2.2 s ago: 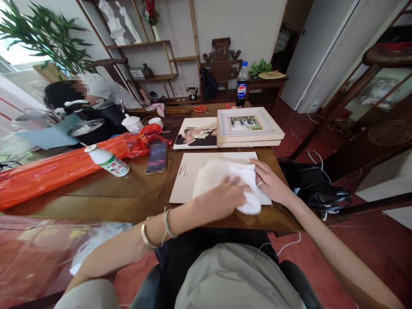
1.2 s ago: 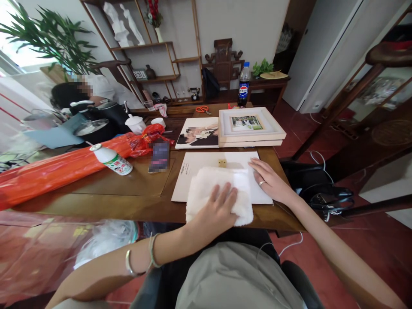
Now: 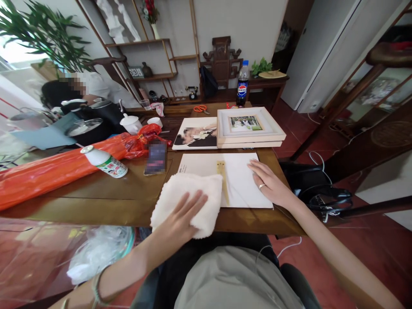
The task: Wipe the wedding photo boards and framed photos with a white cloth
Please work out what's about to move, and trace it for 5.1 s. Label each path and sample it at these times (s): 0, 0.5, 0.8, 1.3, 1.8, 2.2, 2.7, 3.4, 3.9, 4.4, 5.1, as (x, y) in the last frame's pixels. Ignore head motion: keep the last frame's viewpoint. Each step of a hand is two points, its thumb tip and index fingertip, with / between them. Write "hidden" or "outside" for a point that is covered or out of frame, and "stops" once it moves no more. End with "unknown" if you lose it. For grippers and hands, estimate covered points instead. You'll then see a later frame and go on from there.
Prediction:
white cloth: (189, 203) (188, 166) (186, 197) (186, 176) (188, 201) (194, 167) (201, 201) (219, 202) (221, 171) (231, 188) (236, 199)
left hand: (195, 218)/(192, 226) (193, 177)/(197, 179) (199, 211)/(194, 220) (196, 190)/(198, 191) (199, 217)/(197, 221) (204, 181)/(207, 180) (214, 220)/(215, 219) (233, 221)/(229, 221) (235, 184)/(235, 181) (244, 201)/(244, 194) (255, 216)/(255, 209)

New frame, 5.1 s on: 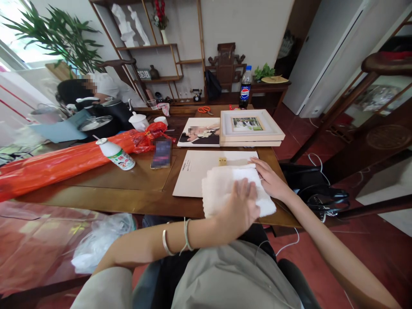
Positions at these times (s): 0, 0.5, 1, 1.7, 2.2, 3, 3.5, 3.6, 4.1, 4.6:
white cloth: (236, 192) (241, 156) (220, 154) (193, 183) (193, 157) (192, 163) (194, 178) (192, 189) (191, 155) (193, 189)
left hand: (254, 208)/(253, 202) (259, 157)/(257, 158) (238, 159)/(231, 160) (201, 202)/(203, 202) (201, 169)/(203, 169) (199, 175)/(200, 179) (206, 196)/(200, 196) (206, 209)/(200, 209) (200, 169)/(197, 170) (206, 212)/(199, 213)

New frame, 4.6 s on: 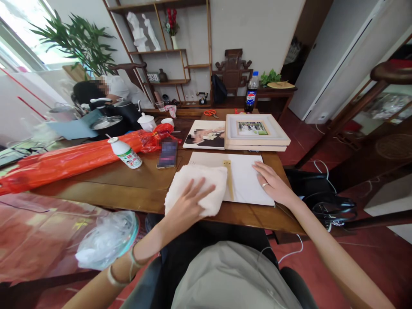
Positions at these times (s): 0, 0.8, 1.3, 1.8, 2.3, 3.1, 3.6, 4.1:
white cloth: (196, 190) (211, 158) (217, 175) (225, 163) (233, 189) (244, 207) (234, 164) (231, 158)
left hand: (209, 213)/(201, 214) (223, 167)/(217, 168) (230, 194)/(226, 191) (239, 174)/(234, 172) (247, 209)/(244, 206) (268, 222)/(269, 206) (257, 170)/(249, 169) (248, 163)/(236, 167)

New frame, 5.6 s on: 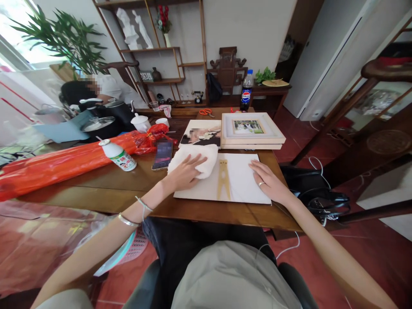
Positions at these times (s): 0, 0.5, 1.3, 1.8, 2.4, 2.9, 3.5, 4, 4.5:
white cloth: (194, 162) (192, 165) (194, 179) (196, 168) (196, 164) (216, 197) (218, 163) (229, 186) (231, 173)
left hand: (196, 178)/(199, 178) (200, 178)/(199, 178) (203, 195)/(201, 194) (206, 184)/(204, 184) (205, 179)/(203, 177) (229, 218)/(224, 216) (231, 174)/(227, 172) (244, 206)/(240, 202) (247, 185)/(246, 179)

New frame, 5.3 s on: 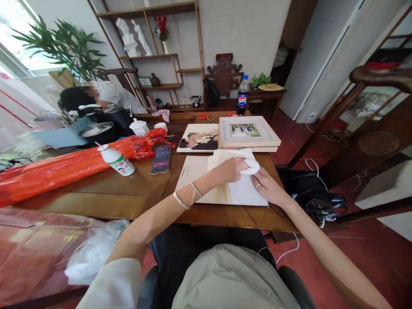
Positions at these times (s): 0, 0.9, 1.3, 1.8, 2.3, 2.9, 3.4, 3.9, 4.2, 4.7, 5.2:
white cloth: (234, 163) (198, 159) (192, 163) (193, 170) (193, 173) (197, 169) (193, 201) (200, 165) (203, 192) (208, 169) (223, 198)
left hand: (238, 171)/(242, 172) (197, 167)/(199, 171) (199, 175)/(202, 175) (193, 183)/(198, 183) (189, 188)/(196, 191) (205, 184)/(206, 181) (205, 217)/(210, 214) (215, 181)/(209, 179) (221, 216)/(215, 209) (223, 185)/(217, 181) (243, 222)/(237, 210)

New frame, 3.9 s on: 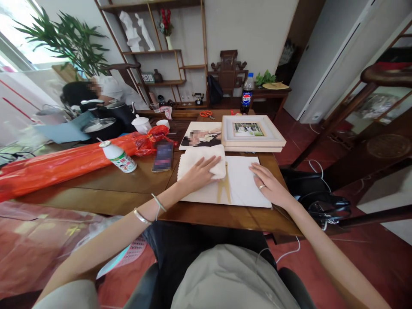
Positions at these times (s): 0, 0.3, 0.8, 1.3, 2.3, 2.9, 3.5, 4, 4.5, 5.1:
white cloth: (202, 164) (205, 191) (210, 167) (225, 198) (236, 196) (237, 202) (242, 160) (215, 161) (196, 158) (223, 164)
left hand: (217, 181)/(212, 178) (223, 216)/(217, 209) (226, 185)/(219, 180) (246, 223)/(240, 210) (255, 216)/(252, 205) (258, 222)/(258, 205) (257, 166)/(255, 168) (219, 169)/(226, 171) (192, 171)/(202, 172) (223, 173)/(232, 175)

